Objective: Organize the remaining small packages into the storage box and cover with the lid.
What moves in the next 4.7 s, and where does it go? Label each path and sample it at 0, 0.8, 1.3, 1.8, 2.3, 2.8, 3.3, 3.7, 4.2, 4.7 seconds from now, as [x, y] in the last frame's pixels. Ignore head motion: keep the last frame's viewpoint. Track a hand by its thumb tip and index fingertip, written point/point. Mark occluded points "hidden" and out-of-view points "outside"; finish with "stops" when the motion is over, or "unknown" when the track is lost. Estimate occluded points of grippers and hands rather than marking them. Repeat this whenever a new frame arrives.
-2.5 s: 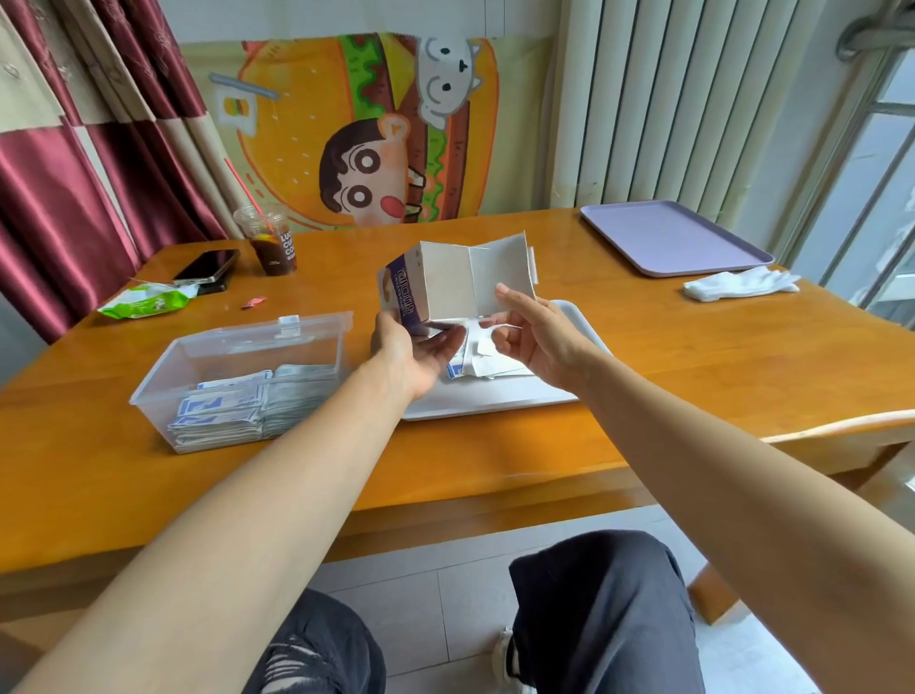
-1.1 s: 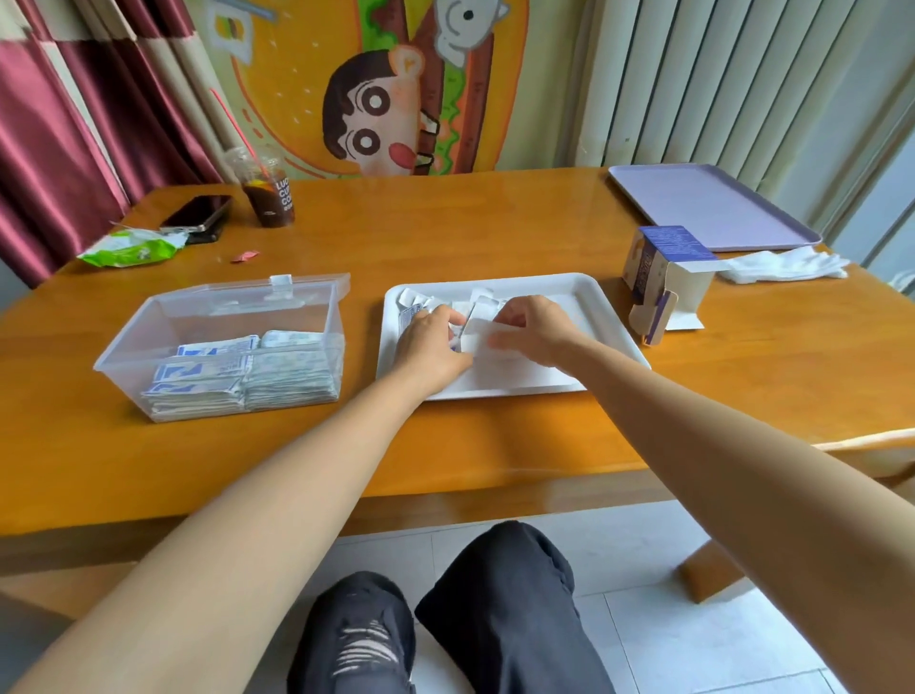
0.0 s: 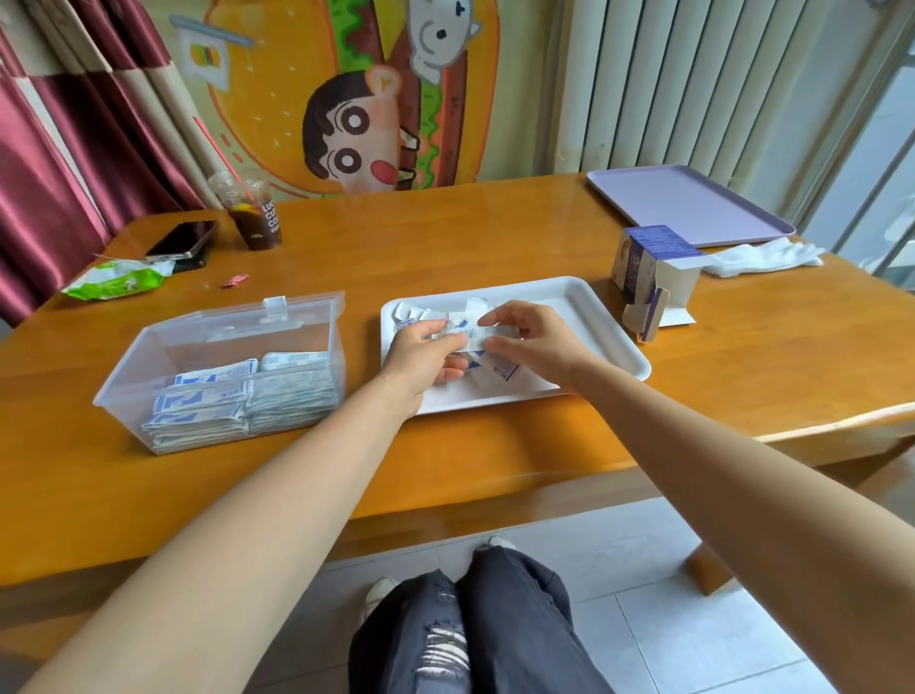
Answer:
bunch of blue and white packets: [472, 338] [488, 331] [493, 328] [490, 327] [490, 330] [483, 331] [491, 331] [519, 314] [552, 296] [535, 301]
bunch of pale gray-white packets: hidden hidden hidden hidden hidden [539, 305] [549, 320] [556, 332] [566, 347] [566, 347]
left hand: [464, 337]/[453, 324] [484, 329]/[486, 326] [491, 330]/[494, 323] [489, 336]/[489, 317] [486, 336]/[491, 323] [481, 333]/[482, 326] [495, 341]/[489, 331] [480, 358]/[474, 343] [491, 360]/[496, 361] [501, 340]/[499, 326]
right hand: [488, 342]/[483, 326] [494, 337]/[506, 336] [506, 333]/[519, 331] [504, 337]/[524, 335] [495, 341]/[503, 340] [539, 323]/[542, 311] [503, 335]/[509, 333] [538, 323]/[537, 332] [563, 317]/[551, 317] [543, 328]/[542, 331]

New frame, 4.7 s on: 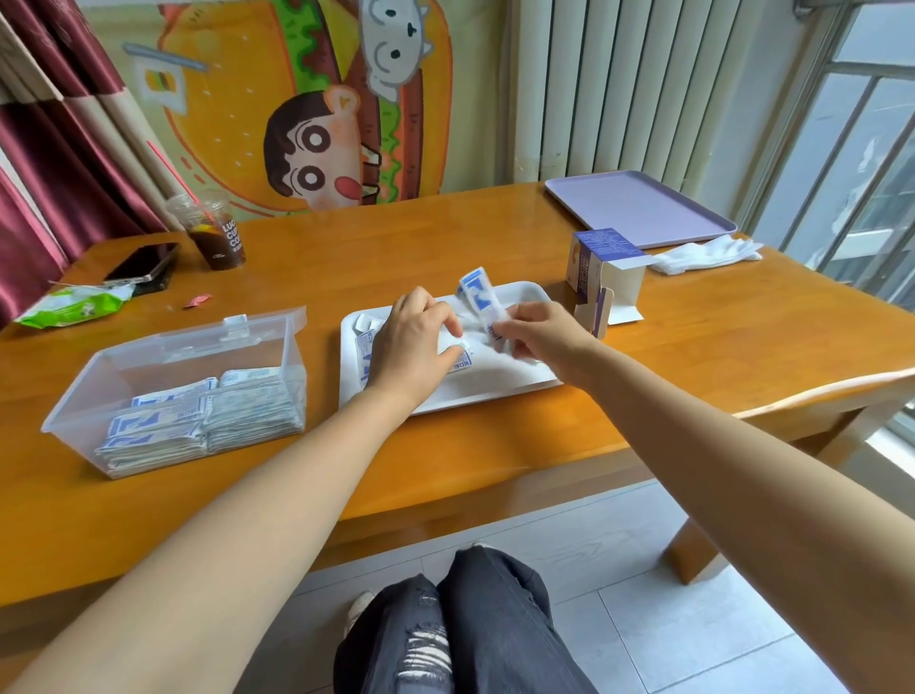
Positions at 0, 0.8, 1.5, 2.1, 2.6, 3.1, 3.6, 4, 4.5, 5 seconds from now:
bunch of blue and white packets: [486, 306] [483, 314] [482, 305] [486, 311] [460, 338] [443, 359] [438, 381] [444, 381] [442, 378] [336, 329]
left hand: [456, 345]/[452, 332] [440, 363]/[426, 343] [443, 327]/[452, 328] [435, 358]/[428, 342] [431, 373]/[422, 356] [425, 348]/[434, 351] [430, 380]/[422, 380] [421, 358]/[407, 395] [419, 371]/[430, 377] [296, 308]/[316, 317]
right hand: [495, 332]/[494, 335] [496, 329]/[491, 332] [498, 326]/[494, 331] [500, 325]/[500, 329] [479, 348]/[480, 351] [465, 360]/[468, 350] [465, 379]/[455, 351] [463, 378]/[457, 373] [467, 370]/[459, 369] [359, 321]/[350, 333]

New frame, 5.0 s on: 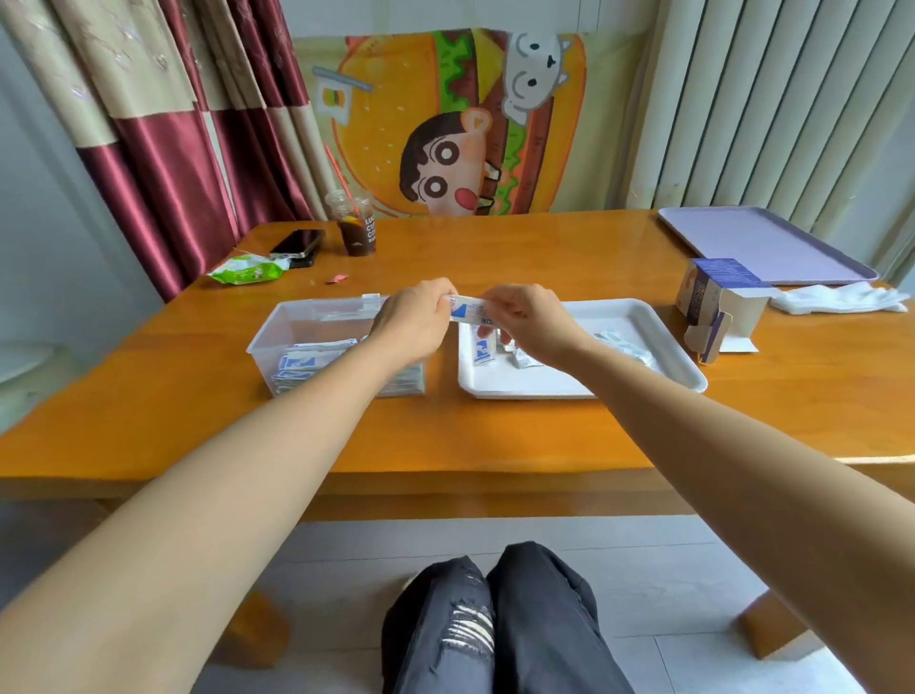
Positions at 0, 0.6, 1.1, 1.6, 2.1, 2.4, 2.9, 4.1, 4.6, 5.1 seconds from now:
bunch of blue and white packets: [469, 310] [336, 306] [313, 353] [319, 349] stops
bunch of blue and white packets: hidden hidden hidden hidden hidden [545, 351] [542, 350] [563, 337] [555, 328] [575, 311]
left hand: [443, 287]/[454, 298] [265, 300]/[258, 303] [256, 331]/[258, 327] [337, 269]/[346, 266] [512, 344]/[521, 335] [520, 355]/[520, 335] [522, 357]/[529, 337] [545, 322]/[554, 327] [535, 325]/[549, 329] [535, 348]/[541, 321]
right hand: [492, 306]/[480, 316] [349, 302]/[350, 307] [327, 367]/[341, 357] [374, 278]/[371, 293] [558, 356]/[548, 333] [550, 363]/[549, 343] [553, 362]/[555, 348] [603, 340]/[612, 320] [574, 331]/[566, 319] [604, 320]/[598, 319]

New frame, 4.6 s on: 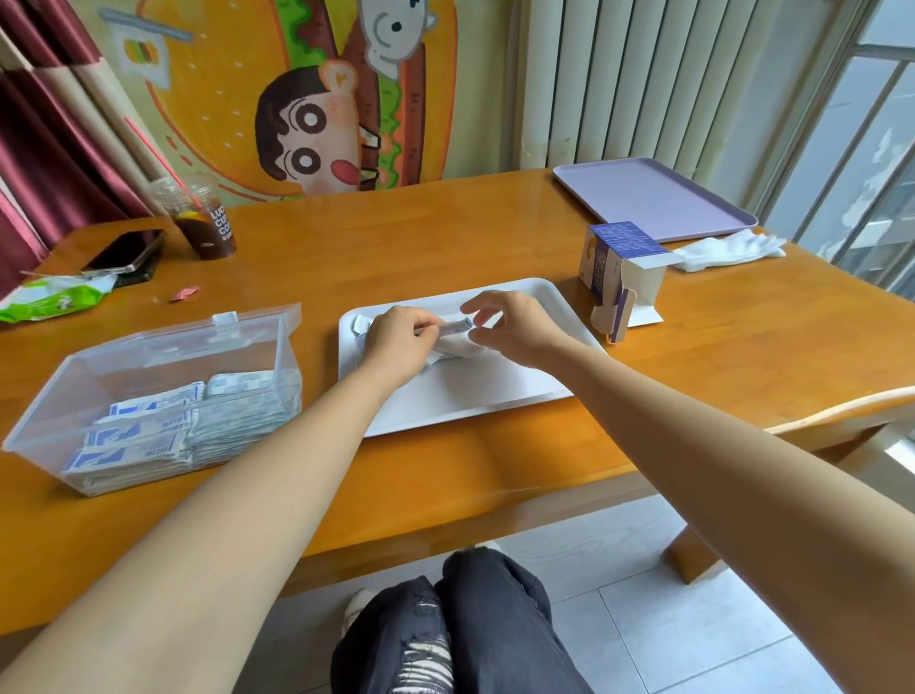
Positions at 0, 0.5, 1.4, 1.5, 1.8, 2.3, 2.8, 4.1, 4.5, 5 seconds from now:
bunch of blue and white packets: [453, 328] [472, 305] [452, 341] [449, 342] [480, 356] [504, 310] [468, 340] [474, 335] [438, 361] [441, 377]
left hand: [429, 327]/[447, 329] [434, 355]/[437, 320] [443, 331]/[440, 305] [439, 336]/[434, 317] [454, 371]/[420, 339] [434, 358]/[437, 356] [435, 354]/[433, 348] [382, 336]/[394, 320] [402, 356]/[424, 345] [422, 372]/[429, 354]
right hand: [474, 329]/[464, 315] [506, 312]/[499, 310] [467, 345]/[470, 340] [472, 341]/[472, 337] [501, 345]/[495, 345] [528, 314]/[520, 321] [474, 346]/[469, 354] [487, 334]/[490, 337] [452, 357]/[464, 365] [457, 387]/[449, 347]

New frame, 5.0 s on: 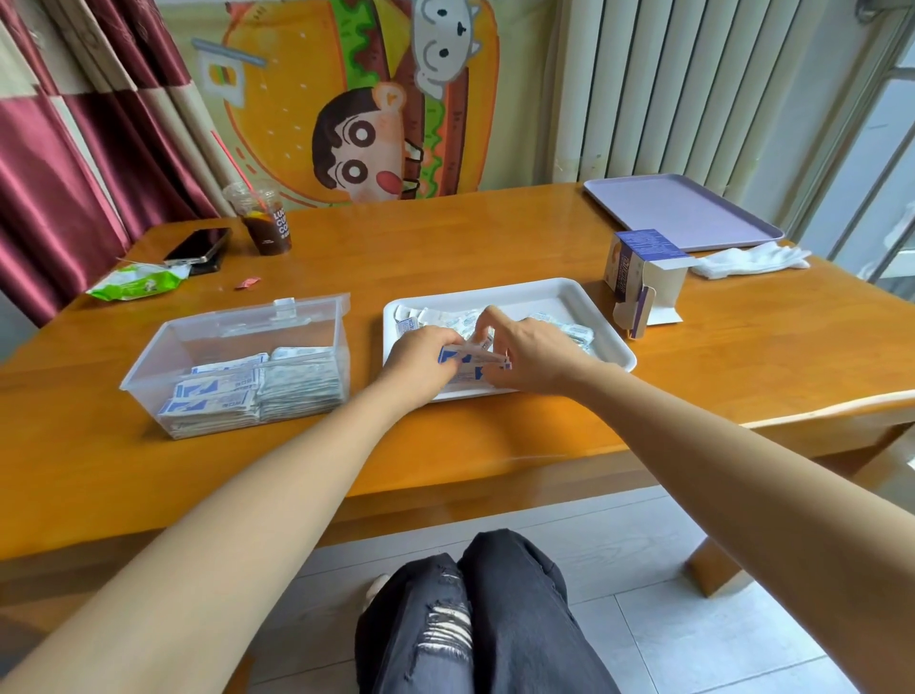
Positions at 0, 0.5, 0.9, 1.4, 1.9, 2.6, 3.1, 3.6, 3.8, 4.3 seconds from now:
bunch of blue and white packets: [473, 359] [472, 334] [479, 316] [489, 326] [497, 319] [475, 338] [472, 361] stops
left hand: [457, 353]/[463, 339] [418, 334]/[428, 328] [428, 343]/[421, 342] [434, 362]/[436, 352] [440, 356]/[422, 351] [431, 332]/[431, 322] [462, 369]/[463, 369] [446, 383]/[451, 364] [452, 376]/[463, 362] [449, 367]/[451, 364]
right hand: [488, 367]/[482, 332] [496, 337]/[504, 350] [500, 325]/[501, 337] [508, 335]/[500, 347] [509, 331]/[503, 341] [496, 338]/[495, 342] [485, 363]/[491, 331] [492, 373]/[494, 358] [484, 374]/[483, 358] [488, 372]/[487, 361]

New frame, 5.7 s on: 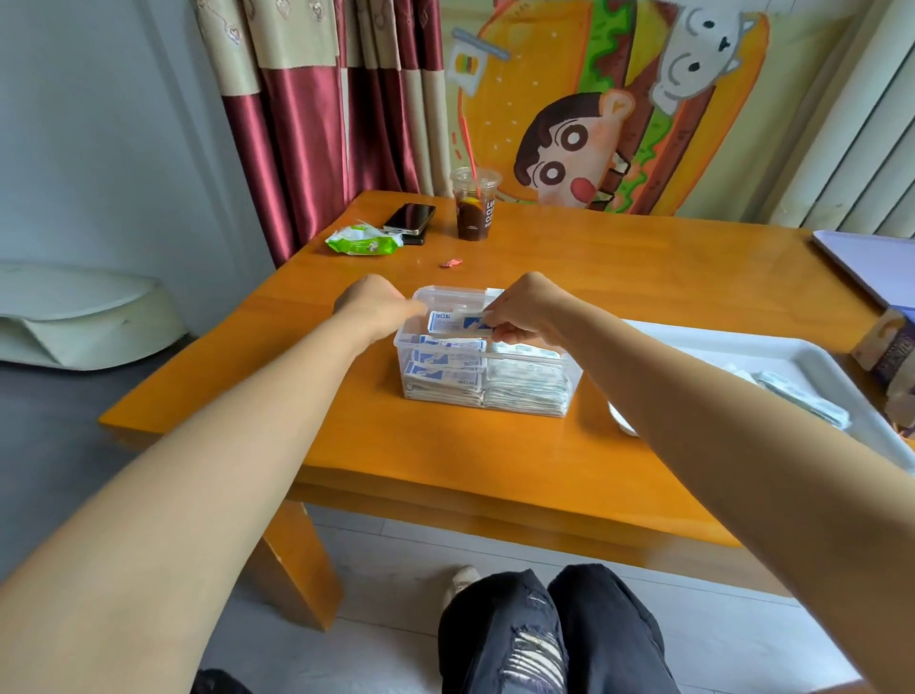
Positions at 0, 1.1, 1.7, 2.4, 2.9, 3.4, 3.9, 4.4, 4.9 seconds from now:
bunch of blue and white packets: [460, 323] [448, 338] stops
bunch of pale gray-white packets: [801, 398] [801, 398] [801, 398] [780, 403] [787, 401] [823, 350] [736, 403] [746, 417] [726, 410]
left hand: [425, 307]/[408, 318] [456, 266]/[455, 256] [731, 386]/[721, 375] [735, 405]/[713, 372] [743, 409]/[739, 389] [732, 394]/[726, 380] [724, 357]/[714, 384] [745, 429]/[721, 421] [693, 415]/[694, 388]
right hand: [487, 322]/[489, 323] [528, 286]/[521, 295] [824, 384]/[797, 376] [774, 415]/[799, 402] [779, 421]/[804, 401] [818, 370]/[825, 375] [749, 427]/[756, 424] [744, 428]/[751, 396] [760, 430]/[756, 411]

